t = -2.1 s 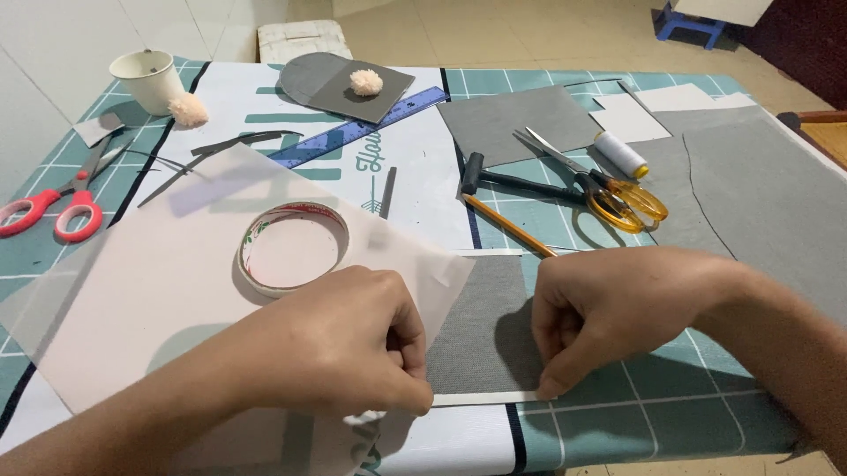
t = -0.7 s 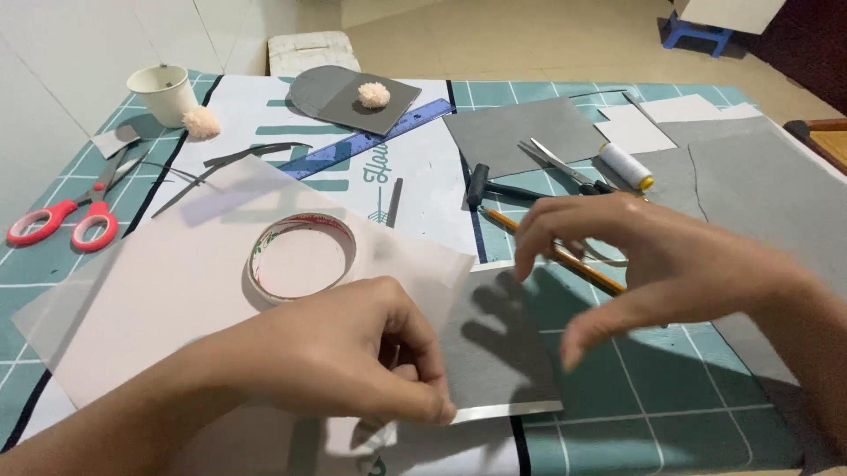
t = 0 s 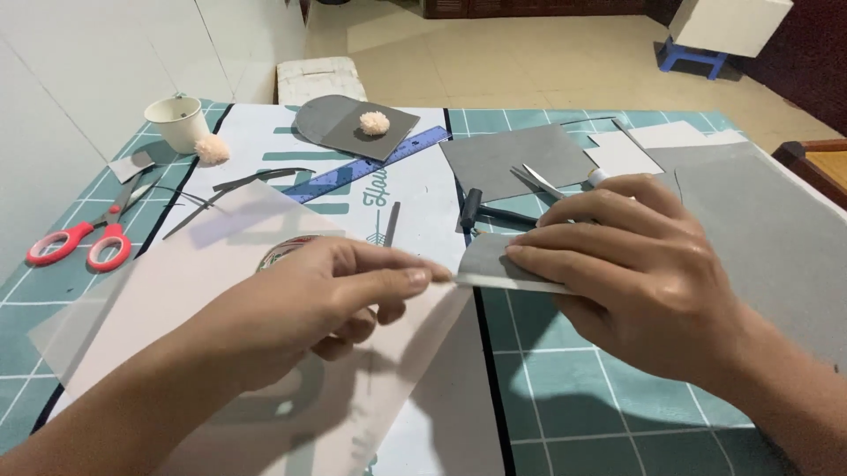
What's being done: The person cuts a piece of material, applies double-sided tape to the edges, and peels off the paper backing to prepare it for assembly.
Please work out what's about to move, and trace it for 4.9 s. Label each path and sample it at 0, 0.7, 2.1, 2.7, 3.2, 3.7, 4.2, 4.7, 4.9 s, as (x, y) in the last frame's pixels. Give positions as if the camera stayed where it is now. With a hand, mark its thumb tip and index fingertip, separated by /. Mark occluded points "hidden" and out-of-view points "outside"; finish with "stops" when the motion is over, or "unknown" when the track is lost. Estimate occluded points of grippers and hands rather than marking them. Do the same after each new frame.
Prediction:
grey rectangular fabric piece with taped edges: (510, 262) (545, 260) (530, 356) (521, 367) (490, 372) (479, 376) (483, 380) (472, 379) (471, 379)
left hand: (424, 284)/(453, 290) (489, 244)/(441, 227) (473, 275)/(477, 294) (496, 291)/(496, 289) (483, 284)/(488, 289) (477, 285)/(483, 294) (477, 291)/(484, 302) (486, 291)/(487, 292) (490, 294)/(492, 295)
right hand: (531, 271)/(510, 261) (533, 273)/(514, 249) (511, 277)/(507, 317) (501, 302)/(488, 303) (515, 272)/(490, 279) (514, 280)/(486, 278) (514, 283)/(492, 288) stops

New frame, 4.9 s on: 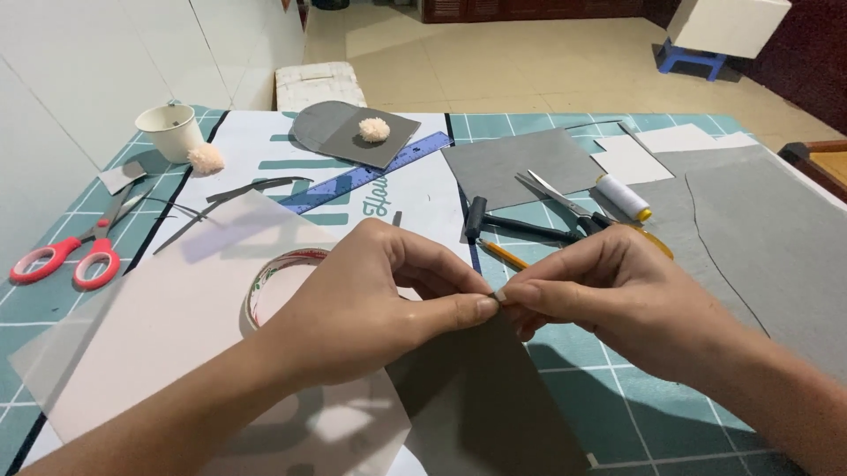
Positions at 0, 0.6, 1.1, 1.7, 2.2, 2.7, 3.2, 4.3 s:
grey rectangular fabric piece with taped edges: (479, 397) (484, 403) (483, 405) (479, 406) (473, 401) (498, 372) (507, 374) (519, 365)
left hand: (498, 307)/(500, 307) (495, 312)/(495, 317) (499, 318)/(499, 326) (501, 321)/(496, 328) (491, 310)/(488, 320) (485, 272)/(486, 285) (484, 288)/(495, 291) (486, 278)/(495, 274)
right hand: (522, 294)/(496, 300) (522, 305)/(498, 305) (520, 312)/(497, 313) (517, 314)/(497, 322) (536, 348)/(498, 299) (511, 289)/(498, 256) (515, 291)/(493, 275) (507, 277)/(509, 247)

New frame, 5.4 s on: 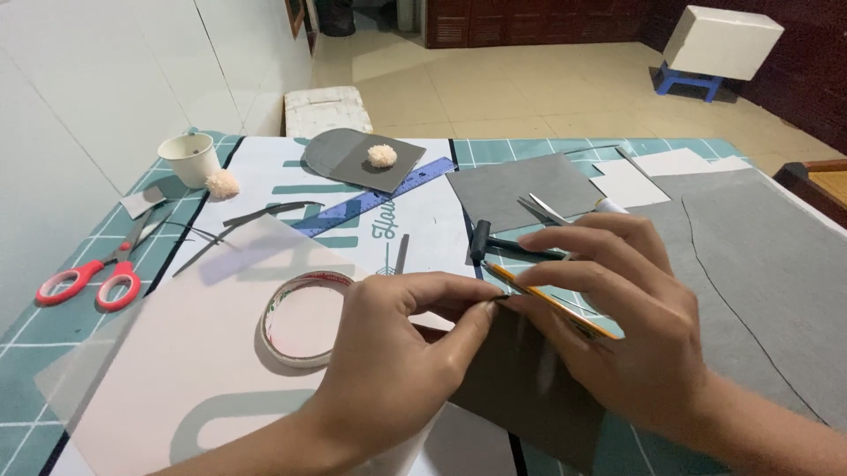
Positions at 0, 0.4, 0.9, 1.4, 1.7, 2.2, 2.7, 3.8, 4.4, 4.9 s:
grey rectangular fabric piece with taped edges: (523, 386) (528, 383) (530, 380) (518, 415) (514, 431) (516, 406) (509, 384) (574, 213) (554, 221) (518, 278)
white tape backing strip: hidden hidden hidden hidden (486, 414) (487, 398) (487, 382) (377, 220) (375, 241) (375, 244)
left hand: (488, 307)/(508, 301) (495, 310)/(511, 298) (501, 312)/(513, 306) (498, 365)/(508, 337) (497, 375)/(514, 366) (476, 318)/(493, 311) (503, 317)/(519, 288) (401, 182)/(404, 189) (345, 211)/(352, 214) (509, 300)/(511, 258)
right hand: (519, 303)/(525, 277) (527, 299)/(528, 283) (529, 300)/(533, 296) (528, 363)/(531, 348) (533, 393)/(524, 374) (557, 333)/(555, 328) (556, 339)/(562, 328) (673, 166)/(690, 170) (626, 191)/(646, 195) (570, 323)/(563, 316)

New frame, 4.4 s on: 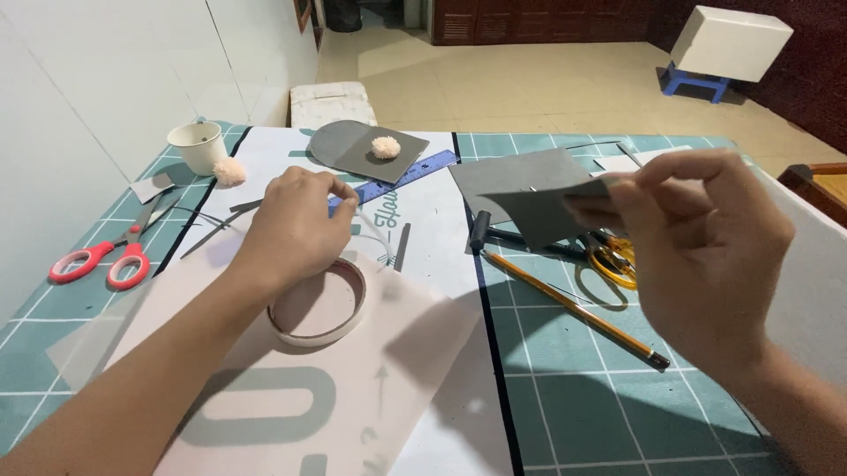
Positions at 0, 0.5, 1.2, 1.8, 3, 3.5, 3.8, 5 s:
grey rectangular fabric piece with taped edges: (549, 212) (512, 263) (483, 261) (500, 316) (503, 318) (470, 258) (470, 254) (514, 258)
white tape backing strip: (375, 231) (382, 230) (403, 226) stops
left hand: (346, 200)/(353, 204) (503, 284)/(505, 242) (482, 239)/(479, 260) (502, 291)/(511, 263) (497, 293)/(504, 289) (445, 219)/(467, 239) (465, 240)/(465, 237) (480, 266)/(453, 220)
right hand: (620, 183)/(639, 186) (561, 308)/(555, 301) (514, 351)/(543, 302) (501, 387)/(520, 185) (524, 397)/(726, 343) (520, 355)/(515, 368) (538, 297)/(499, 333) (537, 281)/(509, 284)

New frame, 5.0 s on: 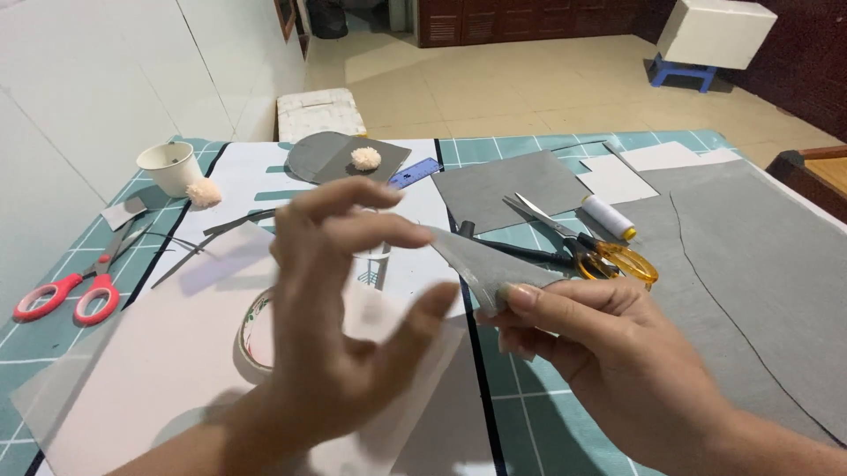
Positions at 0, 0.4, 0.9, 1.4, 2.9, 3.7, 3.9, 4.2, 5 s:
grey rectangular fabric piece with taped edges: (492, 271) (483, 260) (479, 280) (418, 275) (420, 267) (446, 281) (443, 284) (444, 288) (534, 394)
left hand: (447, 291)/(415, 242) (478, 307)/(502, 312) (465, 302)/(472, 311) (474, 339)/(469, 310) (466, 316)/(469, 294) (461, 297)/(472, 303) (473, 315)/(475, 327) (468, 355)/(473, 341) (434, 428)/(447, 420)
right hand: (517, 294)/(490, 297) (514, 292)/(490, 310) (514, 292)/(485, 309) (502, 322)/(477, 296) (506, 304)/(492, 290) (485, 323)/(485, 277) (485, 331)/(482, 308) (479, 359)/(477, 300) (526, 326)/(509, 321)

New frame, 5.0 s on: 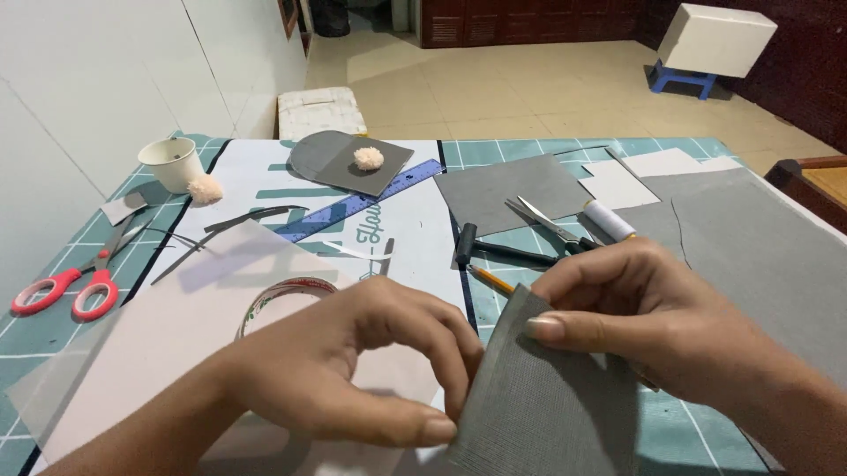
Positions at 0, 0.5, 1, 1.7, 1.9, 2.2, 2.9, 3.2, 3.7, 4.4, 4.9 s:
grey rectangular fabric piece with taped edges: (545, 397) (527, 416) (532, 420) (541, 390) (518, 357) (520, 356) (498, 344) (466, 315) (504, 261) (506, 257) (495, 291)
left hand: (449, 429)/(461, 422) (461, 304)/(489, 309) (457, 342)/(498, 340) (443, 338)/(440, 170) (435, 252)/(493, 249) (498, 339)/(494, 311) (477, 324)/(473, 301) (446, 268)/(426, 203) (513, 364)/(473, 342) (492, 323)/(475, 316) (483, 320)/(461, 305)
right hand: (535, 329)/(518, 324) (505, 337)/(481, 347) (500, 355)/(474, 371) (536, 306)/(511, 304) (530, 277)/(506, 287) (525, 268)/(506, 266) (555, 231)/(491, 269) (506, 333)/(513, 355) (509, 286)/(497, 288) (520, 271)/(508, 283) (500, 328)/(481, 332)

